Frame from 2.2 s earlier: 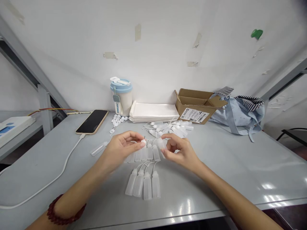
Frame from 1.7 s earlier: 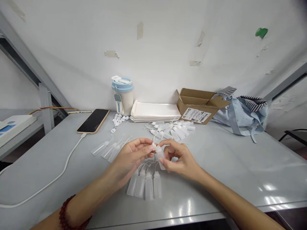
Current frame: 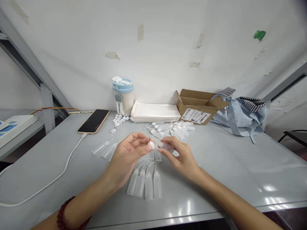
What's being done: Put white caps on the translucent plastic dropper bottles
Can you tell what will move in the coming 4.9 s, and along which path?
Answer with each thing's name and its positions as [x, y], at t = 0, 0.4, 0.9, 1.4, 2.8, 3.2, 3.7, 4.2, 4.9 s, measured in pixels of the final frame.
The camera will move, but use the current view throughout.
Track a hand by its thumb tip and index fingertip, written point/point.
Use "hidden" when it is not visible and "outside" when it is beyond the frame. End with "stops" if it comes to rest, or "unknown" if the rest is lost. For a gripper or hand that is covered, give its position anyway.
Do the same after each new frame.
white needle-tip cap: [151, 146] [152, 146] [154, 146] [156, 150] [157, 155] [157, 156] [158, 158] [158, 158] [154, 152]
translucent dropper bottle: [166, 148] [162, 152] [165, 153] [165, 154] [165, 154] [164, 154] [164, 159] [166, 160] [164, 152]
left hand: [152, 145]/[146, 139] [153, 145]/[147, 144] [153, 144]/[149, 141] [157, 149]/[156, 146] [159, 150]/[154, 167] [160, 158]/[160, 163] [159, 154]/[153, 173] [159, 161]/[163, 161] [155, 150]/[150, 167]
right hand: [161, 150]/[161, 145] [160, 155]/[155, 151] [159, 156]/[159, 150] [159, 157]/[161, 149] [162, 152]/[162, 154] [162, 152]/[159, 154] [161, 153]/[158, 156] [162, 149]/[159, 153] [162, 151]/[158, 149]

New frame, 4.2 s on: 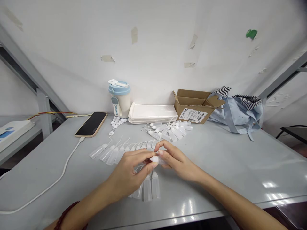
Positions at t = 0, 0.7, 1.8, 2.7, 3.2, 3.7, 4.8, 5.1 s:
white needle-tip cap: [155, 159] [151, 153] [151, 154] [175, 128] hidden hidden hidden hidden
translucent dropper bottle: [163, 160] [161, 153] [160, 151] [180, 130] hidden hidden hidden hidden
white needle-tip cap: [111, 133] [111, 133] [111, 133] [112, 133] [112, 133] hidden [127, 133] [129, 134]
left hand: [156, 162]/[160, 162] [152, 151]/[147, 168] [153, 154]/[149, 164] [130, 138]/[135, 138] [112, 133]/[117, 133] [113, 136]/[117, 135] [131, 134]/[128, 131] [132, 135]/[130, 133]
right hand: [158, 150]/[156, 154] [159, 152]/[155, 150] [160, 149]/[155, 149] [178, 124]/[177, 126] [181, 122]/[186, 118] [182, 123]/[182, 118] [154, 154]/[157, 151] [155, 155]/[152, 147]

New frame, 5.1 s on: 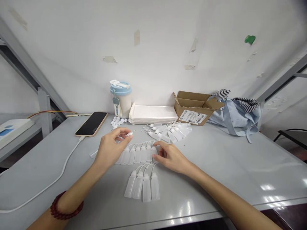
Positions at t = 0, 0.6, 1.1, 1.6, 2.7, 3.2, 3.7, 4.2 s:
white needle-tip cap: [130, 134] [132, 135] [133, 136] [138, 140] [146, 145] [148, 146] [148, 142] [149, 145]
translucent dropper bottle: [155, 155] [160, 155] [161, 155] [161, 151] [157, 149] stops
translucent dropper bottle: [155, 187] [155, 187] [156, 186] [159, 182] stops
left hand: [132, 135]/[130, 133] [135, 136]/[133, 134] [136, 136]/[133, 133] [141, 140]/[139, 135] [149, 145]/[147, 142] [150, 146]/[148, 144] [148, 143]/[146, 141] [150, 146]/[147, 143]
right hand: [155, 156]/[152, 148] [158, 150]/[160, 150] [158, 152]/[161, 153] [158, 147]/[160, 147] [155, 151]/[153, 143] [155, 150]/[150, 143] [156, 153]/[152, 144] [156, 154]/[152, 148]

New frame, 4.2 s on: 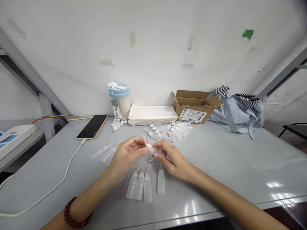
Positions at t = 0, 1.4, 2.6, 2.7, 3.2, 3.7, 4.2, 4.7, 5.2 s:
white needle-tip cap: [148, 146] [151, 155] stops
translucent dropper bottle: [155, 151] [159, 156] [160, 157] [160, 157] [160, 156] [160, 159] stops
left hand: [149, 147]/[147, 144] [153, 153]/[152, 155] [155, 153]/[150, 168] [156, 155]/[153, 166] [154, 151]/[153, 164] [155, 155]/[154, 164] [154, 156]/[153, 164] [153, 151]/[149, 167] [155, 156]/[154, 165]
right hand: [156, 154]/[152, 148] [155, 159]/[153, 153] [155, 162]/[155, 156] [156, 162]/[156, 156] [156, 161]/[154, 155] [155, 163]/[154, 158] stops

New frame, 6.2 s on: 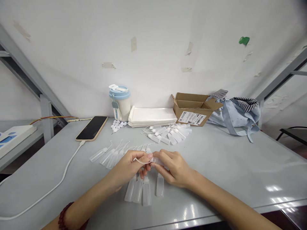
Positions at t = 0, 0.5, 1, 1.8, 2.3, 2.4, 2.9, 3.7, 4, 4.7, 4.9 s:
right hand: [154, 165]/[152, 161] [155, 164]/[152, 158] [154, 166]/[151, 160] [153, 166]/[152, 159] [153, 166]/[152, 159] [154, 166]/[152, 160] [153, 166]/[152, 161] [152, 166]/[151, 159] [152, 166]/[151, 160] [153, 166]/[152, 155] [152, 165]/[152, 153]

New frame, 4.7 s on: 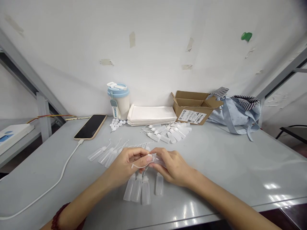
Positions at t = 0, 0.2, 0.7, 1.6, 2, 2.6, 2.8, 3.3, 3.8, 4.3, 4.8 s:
white needle-tip cap: [150, 157] [150, 156] [146, 152] [147, 153] [148, 154] [147, 154] [148, 155] [148, 154] [148, 157] stops
translucent dropper bottle: [158, 159] [158, 158] [157, 152] [158, 153] [158, 153] [158, 154] [156, 154] [158, 152] [156, 154] stops
left hand: [152, 156]/[152, 165] [151, 152]/[147, 168] [147, 148]/[141, 167] [147, 147]/[149, 161] [149, 151]/[146, 165] [148, 150]/[146, 167] [150, 155]/[150, 165] [150, 154]/[149, 169] [149, 158]/[143, 172] [149, 158]/[142, 171] [150, 158]/[148, 169]
right hand: [152, 165]/[151, 154] [152, 164]/[151, 152] [156, 157]/[154, 151] [156, 156]/[153, 151] [156, 157]/[154, 153] [156, 155]/[154, 157] [158, 152]/[157, 159] [158, 152]/[154, 155] [157, 150]/[154, 157] [157, 150]/[155, 157] [156, 149]/[163, 161]

